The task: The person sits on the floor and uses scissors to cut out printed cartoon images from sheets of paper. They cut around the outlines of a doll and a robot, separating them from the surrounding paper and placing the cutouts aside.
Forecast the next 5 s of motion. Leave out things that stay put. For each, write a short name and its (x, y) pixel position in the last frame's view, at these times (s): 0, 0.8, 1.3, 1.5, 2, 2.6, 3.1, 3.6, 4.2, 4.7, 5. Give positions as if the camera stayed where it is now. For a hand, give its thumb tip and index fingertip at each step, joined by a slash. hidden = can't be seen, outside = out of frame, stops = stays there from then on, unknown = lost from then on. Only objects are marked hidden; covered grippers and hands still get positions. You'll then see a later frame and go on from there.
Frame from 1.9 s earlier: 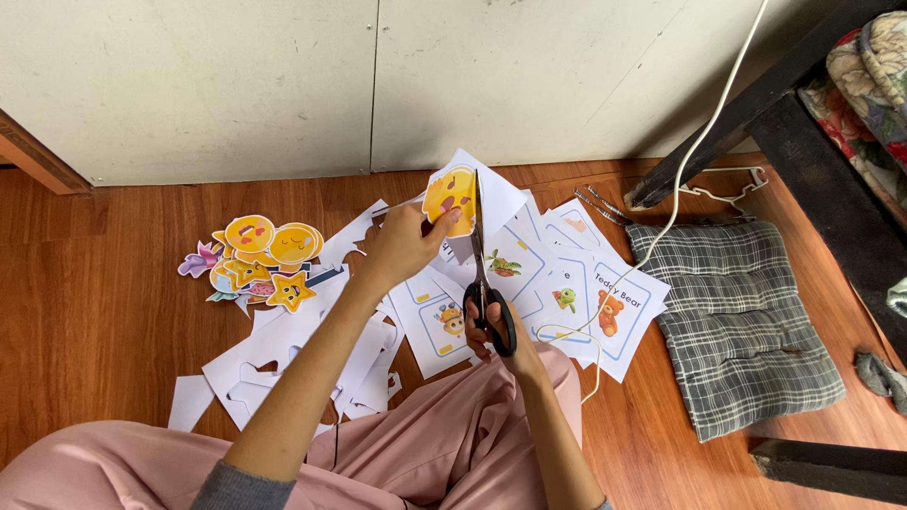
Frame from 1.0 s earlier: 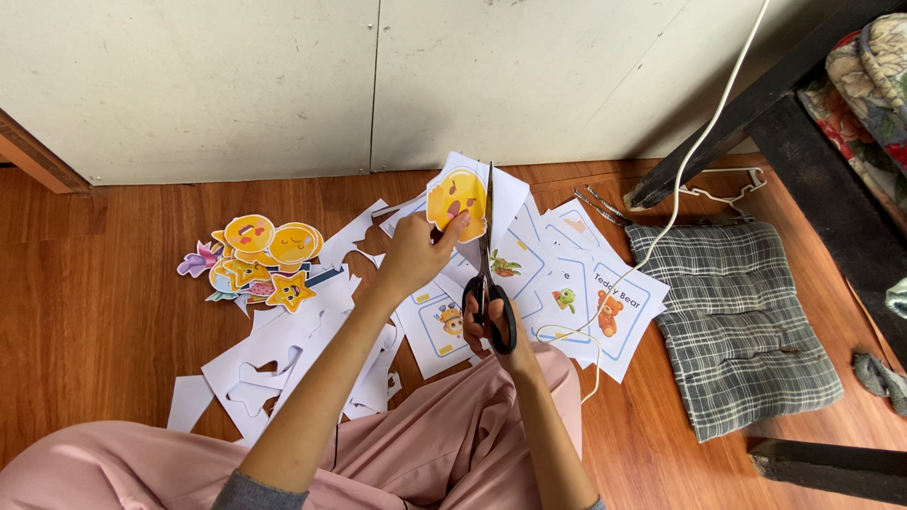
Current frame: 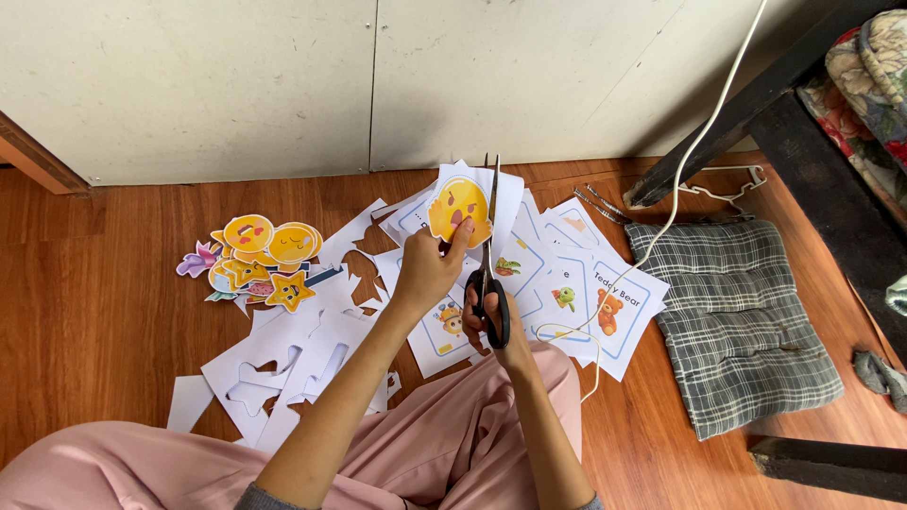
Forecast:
black-handled scissors: (488, 258) (484, 258) (484, 258) (484, 261) (474, 263) stops
yellow angry emoji cutout: (459, 211) (453, 209) (453, 213) (449, 214) (442, 222) (442, 220) (439, 221) (434, 204) (440, 212) (430, 216) (432, 214)
white paper offcut: (506, 198) (499, 209) (499, 218) (497, 225) (489, 232) (489, 234) (485, 246) (461, 243) (457, 250) (444, 259) (444, 258)
left hand: (470, 225)/(466, 235) (460, 225)/(435, 248) (461, 231)/(434, 248) (455, 233)/(437, 247) (461, 212)/(450, 223) (460, 214)/(448, 221) (458, 224)/(440, 227) (455, 198)/(442, 208) (459, 212)/(445, 218) (453, 228)/(431, 229) (454, 227)/(432, 228)

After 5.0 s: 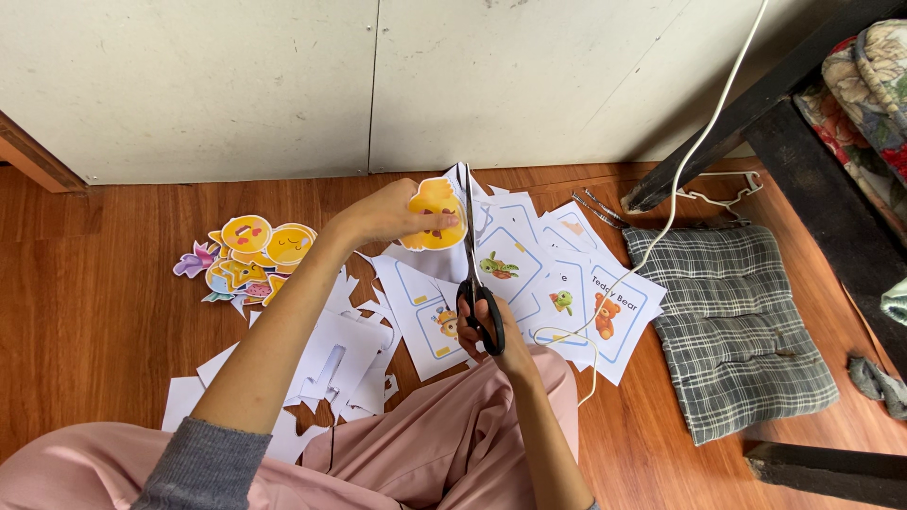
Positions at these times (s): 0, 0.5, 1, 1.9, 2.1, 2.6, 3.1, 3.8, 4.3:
yellow angry emoji cutout: (434, 214) (431, 222) (439, 223) (437, 227) (437, 232) (439, 236) (456, 236) (438, 236) (441, 235)
white paper offcut: (445, 258) (441, 266) (442, 266) (441, 270) (439, 273) (440, 277) (454, 276) (439, 277) (439, 276)
left hand: (456, 227)/(434, 227) (452, 238)/(432, 239) (447, 213)/(438, 227) (451, 219)/(442, 230) (447, 226)/(432, 239) (450, 233)/(436, 245) (461, 228)/(450, 245) (448, 233)/(434, 243) (453, 233)/(442, 243)
right hand: (486, 303)/(465, 317) (488, 307)/(468, 320) (494, 308)/(467, 320) (496, 311)/(472, 320) (498, 314)/(473, 323) (501, 314)/(471, 322) (499, 303)/(469, 312) (500, 312)/(473, 322) (503, 310)/(473, 320)

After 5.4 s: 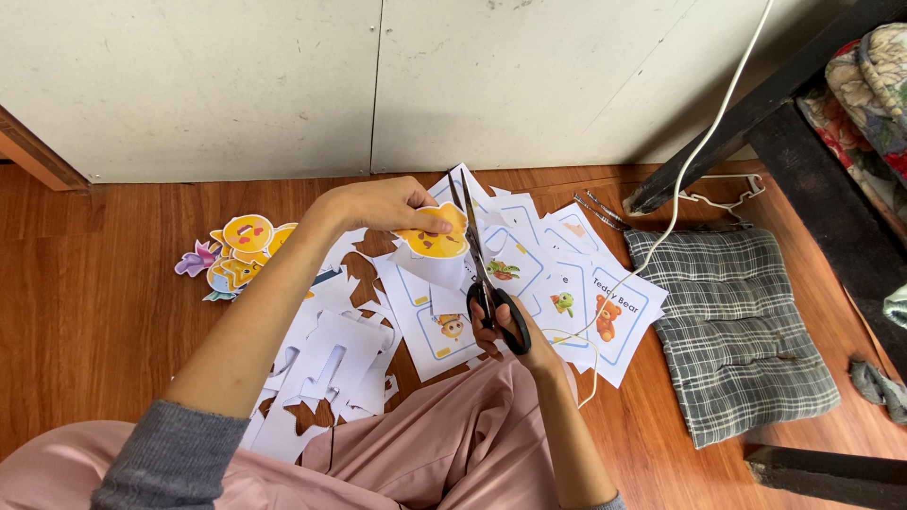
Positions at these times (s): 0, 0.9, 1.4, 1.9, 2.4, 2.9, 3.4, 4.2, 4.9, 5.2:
black-handled scissors: (479, 268) (479, 264) (487, 258) (479, 262) (475, 255) (284, 286) (344, 301) (371, 309) (362, 336) (362, 336)
yellow angry emoji cutout: (435, 231) (437, 226) (456, 230) (437, 228) (389, 216) (352, 225) (289, 239) (292, 246) stops
white paper offcut: (435, 269) (435, 268) (446, 271) (441, 267) (461, 249) stops
"It is a..." flashcard sheet: (432, 323) (432, 323) (432, 323) (432, 323) (432, 323) (432, 323) (432, 323) (432, 323) (432, 323) (416, 292)
left hand: (450, 233)/(429, 244) (451, 231)/(430, 240) (471, 225)/(457, 243) (452, 228)/(427, 240) (370, 205)/(387, 214) (346, 238)/(354, 239) (278, 256)/(266, 243) (386, 315)/(395, 302) (395, 333)/(399, 318) (389, 318)/(391, 302)
right hand: (511, 310)/(483, 320) (513, 309)/(484, 320) (512, 297)/(477, 307) (503, 301)/(480, 313) (493, 279)/(469, 300) (404, 285)/(402, 298) (399, 318)/(420, 305) (423, 303)/(437, 302) (443, 373)/(421, 297) (433, 366)/(417, 305)

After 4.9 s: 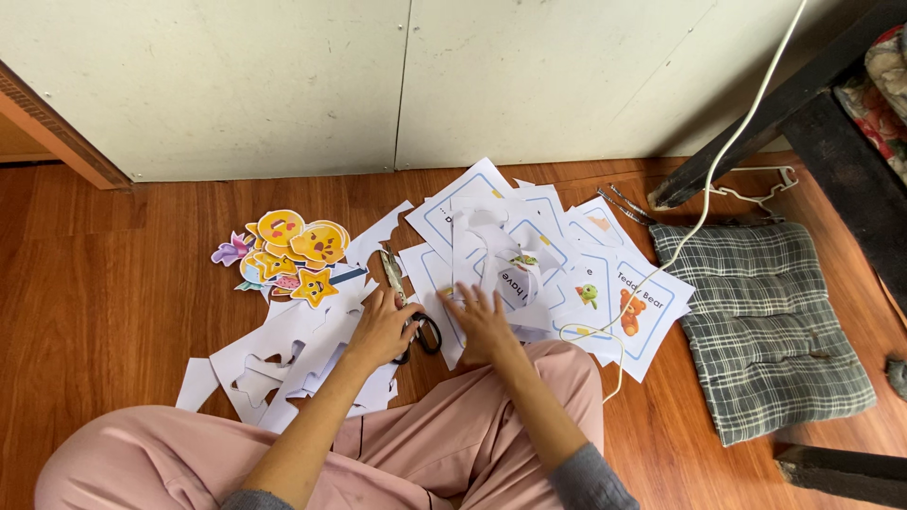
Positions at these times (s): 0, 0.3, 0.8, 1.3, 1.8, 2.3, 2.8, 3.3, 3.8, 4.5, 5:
"It is a..." flashcard sheet: (439, 290) (441, 284) (483, 219) (470, 232) (450, 224) (449, 239) (427, 217) (438, 228) stops
left hand: (417, 326)/(422, 312) (411, 311)/(414, 297) (403, 293)/(404, 275) (427, 277)/(417, 251) (391, 271)/(396, 259) (383, 271)/(388, 262) (364, 260)/(370, 253) stops
right hand: (465, 367)/(442, 291) (455, 359)/(439, 299) (516, 222)/(524, 226) (526, 188)/(515, 193) (511, 242)/(513, 239) (514, 254)/(523, 249) (456, 308)/(463, 283) (489, 274)/(496, 265) (483, 282)/(485, 280) (481, 294)/(492, 276) (478, 290)/(492, 273)

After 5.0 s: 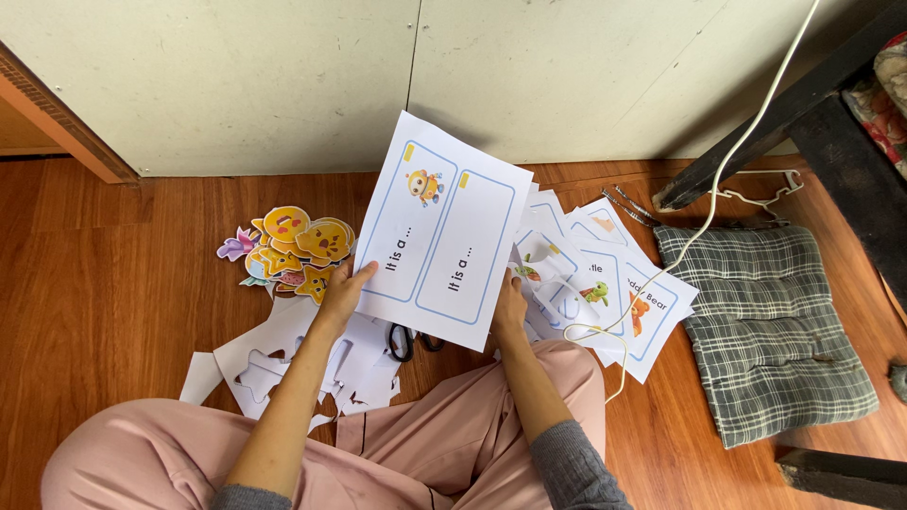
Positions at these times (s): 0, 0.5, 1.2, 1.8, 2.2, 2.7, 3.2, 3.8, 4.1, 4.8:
white paper offcut: (558, 295) (555, 291) (587, 236) (596, 240) stops
"It is a..." flashcard sheet: (442, 231) (426, 228) (416, 220) (415, 215) (411, 229) (401, 225) (406, 224) (436, 241) (517, 316) (517, 316)
Doll and Robot flashcard sheet: hidden hidden hidden hidden hidden (498, 261) (513, 228) (533, 181) (424, 228) (436, 249)
"I have a..." turtle flashcard sheet: (533, 266) (533, 266) (533, 266) (535, 267) (543, 264) (511, 197) (550, 261) stops
left hand: (373, 264)/(378, 257) (364, 264)/(368, 255) (367, 270)/(369, 261) (360, 267)/(365, 264) (366, 269)/(370, 265) (354, 268)/(359, 266) (363, 270)/(368, 264) (397, 279)/(395, 269) (383, 240)/(417, 246) (391, 261)/(378, 226)
right hand: (482, 291)/(496, 274) (490, 282)/(527, 262) (557, 245)/(574, 228) (474, 286)/(488, 253) (493, 273)/(496, 265) (539, 232)/(544, 227) (475, 291)/(493, 252) (562, 220)/(563, 210) (449, 268)/(434, 247) (409, 352)/(420, 327)

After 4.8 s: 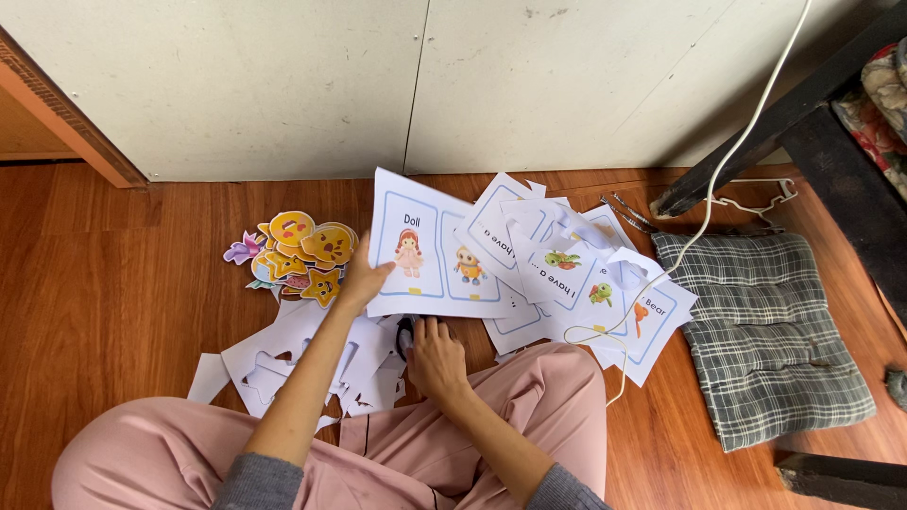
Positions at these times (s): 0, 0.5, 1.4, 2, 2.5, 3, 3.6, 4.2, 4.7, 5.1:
black-handled scissors: (405, 334) (425, 331) (438, 326) (453, 299) (455, 299) (459, 299) (468, 294) (464, 297) (471, 295) (472, 294)
Doll and Robot flashcard sheet: (439, 252) (436, 245) (394, 155) (433, 191) (437, 184) (446, 191) (459, 196) (461, 195) (469, 199) (469, 198)
left hand: (394, 264)/(383, 230) (377, 266)/(371, 243) (333, 204)/(339, 200) (361, 224)/(368, 220) (364, 219)/(370, 217) (371, 222)/(376, 222) (384, 227)/(390, 232) (383, 222)/(389, 230) (389, 226)/(394, 233) (390, 226)/(395, 232)
right hand: (411, 354)/(422, 329) (425, 339)/(439, 326) (448, 366)/(430, 370) (461, 344)/(441, 347) (454, 335)/(447, 349) (464, 337)/(446, 347) (470, 332)/(454, 341) (470, 335)/(456, 345) (480, 336)/(458, 342) (479, 332)/(462, 342)

